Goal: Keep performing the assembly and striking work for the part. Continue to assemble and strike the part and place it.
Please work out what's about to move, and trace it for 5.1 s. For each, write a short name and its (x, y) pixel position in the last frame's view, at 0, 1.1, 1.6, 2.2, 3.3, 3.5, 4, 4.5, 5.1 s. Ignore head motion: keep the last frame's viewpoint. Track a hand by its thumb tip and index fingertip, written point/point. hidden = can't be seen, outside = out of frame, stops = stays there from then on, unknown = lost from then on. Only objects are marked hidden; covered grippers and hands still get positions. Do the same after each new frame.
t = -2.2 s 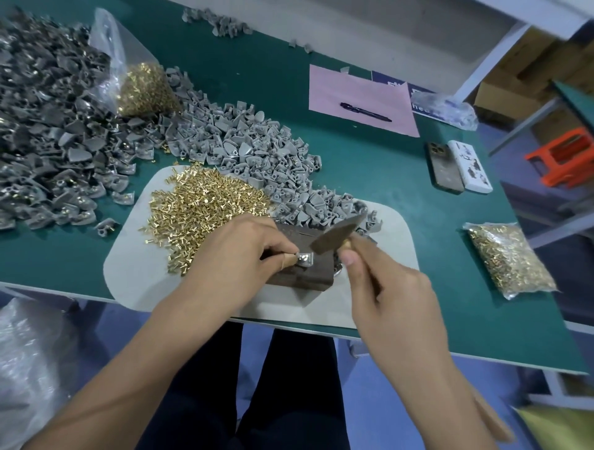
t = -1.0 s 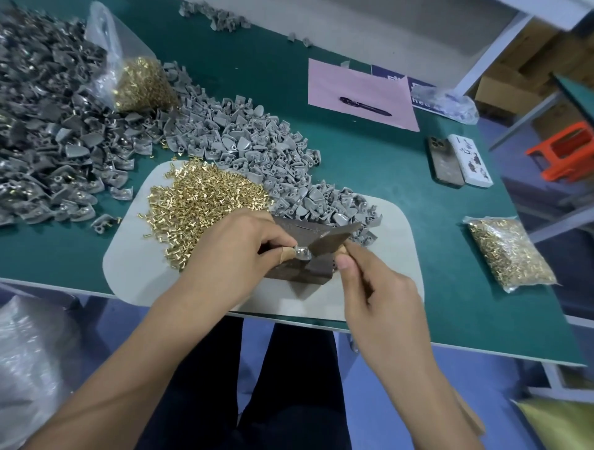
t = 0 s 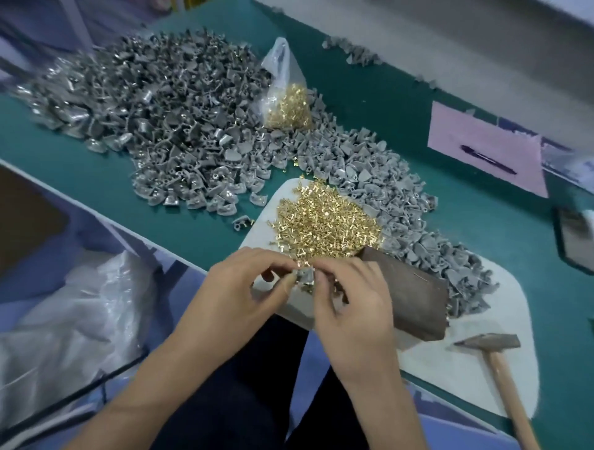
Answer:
small grey plastic part: (304, 275) (234, 203) (248, 209) hidden hidden hidden hidden hidden hidden
small grey plastic part: hidden hidden hidden (460, 289) (418, 302) (417, 304) (414, 309) (407, 299) (402, 295)
small brass rivet: hidden hidden (405, 258) (485, 315) (472, 315) (469, 312) (452, 310) (410, 298) (411, 299)
left hand: (294, 280)/(298, 271) (227, 212)/(224, 214) (347, 284)/(353, 282) (472, 291)/(467, 282) (426, 311)/(420, 298) (422, 313)/(420, 298) (407, 309)/(419, 295) (401, 299)/(405, 294) (392, 298)/(406, 299)
right hand: (321, 275)/(312, 263) (272, 217)/(273, 221) (414, 268)/(407, 256) (487, 320)/(490, 322) (474, 321)/(474, 317) (469, 321)/(470, 315) (454, 319)/(455, 313) (416, 298)/(409, 301) (418, 289)/(410, 287)

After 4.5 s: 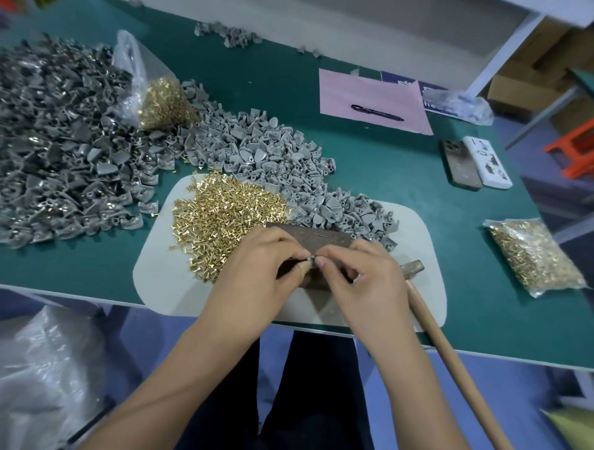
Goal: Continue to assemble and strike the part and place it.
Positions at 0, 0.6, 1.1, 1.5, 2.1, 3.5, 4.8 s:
hammer with wooden handle: (401, 274) (401, 274) (401, 274) (399, 274) (386, 246) (350, 248) (401, 234)
small grey plastic part: (312, 261) (307, 258) (314, 260) (326, 263) (335, 263) (328, 265) (333, 262)
small brass rivet: (314, 259) (314, 259) (314, 260) (327, 263) (335, 263) hidden (332, 261)
left hand: (307, 263)/(310, 257) (300, 264)/(311, 261) (309, 259)/(312, 255) (319, 263)/(320, 253) (325, 264)/(323, 258) (327, 261)/(325, 251) (323, 259)/(326, 251)
right hand: (319, 257)/(313, 262) (318, 248)/(314, 249) (370, 257)/(368, 266) (400, 290)/(411, 273) (385, 257)/(383, 261) (356, 258)/(358, 263) (390, 247)/(387, 264)

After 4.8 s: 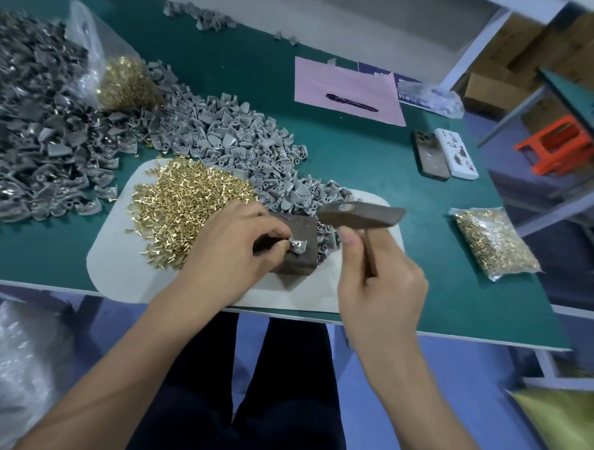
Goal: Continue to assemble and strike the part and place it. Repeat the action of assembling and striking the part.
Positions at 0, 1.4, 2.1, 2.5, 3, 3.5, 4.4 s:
hammer with wooden handle: (360, 216) (360, 255) stops
small grey plastic part: (297, 246) (170, 242) (80, 222) (82, 205) (83, 205) (63, 194) hidden
left hand: (287, 243)/(291, 236) (166, 252)/(165, 240) (73, 229)/(63, 233) (73, 209)/(64, 212) (74, 211)/(67, 207) (72, 208)/(56, 196) (281, 197)/(283, 189)
right hand: (347, 228)/(346, 245) (181, 242)/(174, 233) (113, 203)/(113, 200) (103, 185)/(114, 188) (116, 189)/(116, 191) (117, 186)/(126, 198) (324, 204)/(325, 198)

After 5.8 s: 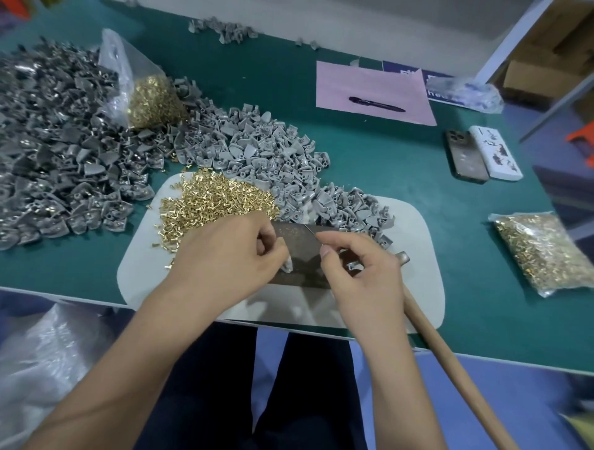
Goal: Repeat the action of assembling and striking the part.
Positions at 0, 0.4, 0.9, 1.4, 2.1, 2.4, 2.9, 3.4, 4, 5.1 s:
hammer with wooden handle: (385, 266) (385, 266) (385, 266) (385, 266) (385, 266) (385, 266) (385, 266) (385, 266) (406, 247) (340, 243)
small grey plastic part: (287, 264) (286, 261) (278, 258) (274, 256) (278, 260) (278, 257) (280, 259) (300, 260) (318, 261) (315, 261)
small brass rivet: (319, 240) (327, 241) (283, 256) (282, 257) (279, 257) (280, 257) (282, 256) (301, 260) (319, 261) hidden
left hand: (281, 240)/(268, 247) (299, 269)/(294, 254) (273, 266)/(280, 251) (268, 265)/(275, 261) (275, 261)/(280, 254) (272, 261)/(280, 252) (277, 260)/(282, 253) (291, 260)/(294, 254) (309, 259)/(310, 256) (310, 259)/(309, 253)
right hand: (324, 250)/(317, 236) (332, 242)/(328, 243) (290, 253)/(287, 251) (284, 255)/(291, 260) (282, 258)/(283, 258) (284, 257)/(283, 261) (286, 254)/(280, 258) (390, 259)/(382, 248) (415, 265)/(400, 273) (353, 254)/(355, 258)

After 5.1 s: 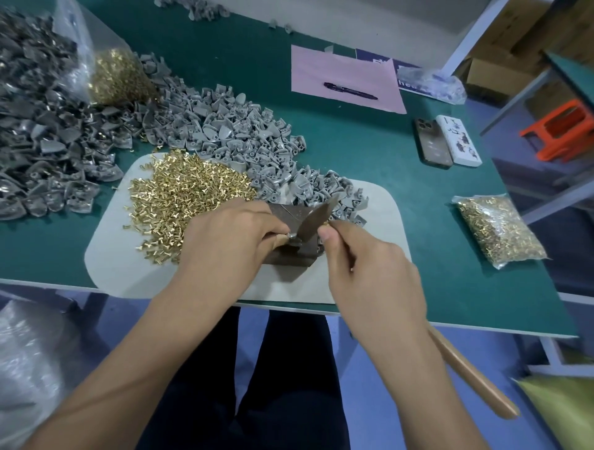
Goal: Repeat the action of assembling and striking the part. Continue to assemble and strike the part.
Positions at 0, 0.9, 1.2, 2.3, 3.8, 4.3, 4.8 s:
hammer with wooden handle: (317, 219) (327, 211) (322, 215) (317, 225) (354, 248) stops
small grey plastic part: (293, 238) (295, 239) (294, 239) (290, 238) (81, 227) (61, 208) (46, 208)
left hand: (288, 236)/(287, 231) (283, 237)/(286, 233) (286, 237)/(287, 233) (286, 235)/(287, 229) (82, 232)/(86, 227) (68, 215)/(58, 214) (142, 229)/(147, 226)
right hand: (329, 227)/(331, 233) (336, 222)/(329, 241) (335, 226)/(329, 232) (328, 237)/(327, 232) (120, 211)/(117, 204) (108, 174)/(113, 179) (181, 214)/(170, 205)

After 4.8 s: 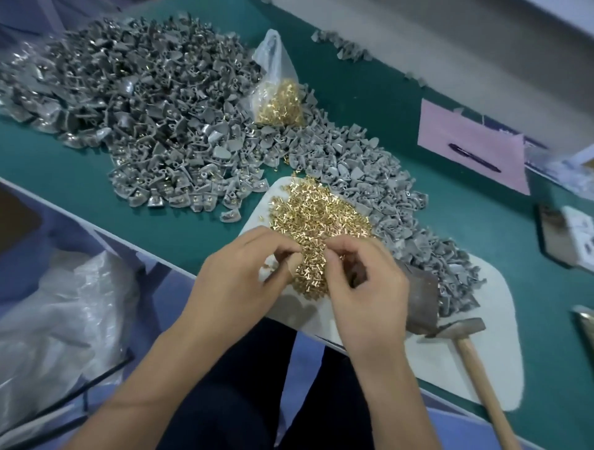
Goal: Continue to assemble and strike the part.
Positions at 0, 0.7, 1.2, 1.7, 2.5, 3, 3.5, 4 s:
small brass rivet: (324, 242) hidden hidden (492, 348) (407, 300) (405, 299) (403, 298) (423, 306)
left hand: (296, 258)/(299, 255) (446, 340)/(446, 324) (442, 327)/(446, 321) (420, 296)/(413, 292) (397, 298)/(402, 294) (391, 304)/(400, 293) (399, 302)/(402, 299) (405, 303)/(409, 300)
right hand: (330, 253)/(326, 243) (475, 348)/(468, 339) (487, 353)/(483, 346) (496, 360)/(498, 350) (410, 302)/(408, 303) (412, 303)/(408, 307) (410, 304)/(403, 301) (471, 367)/(478, 347)

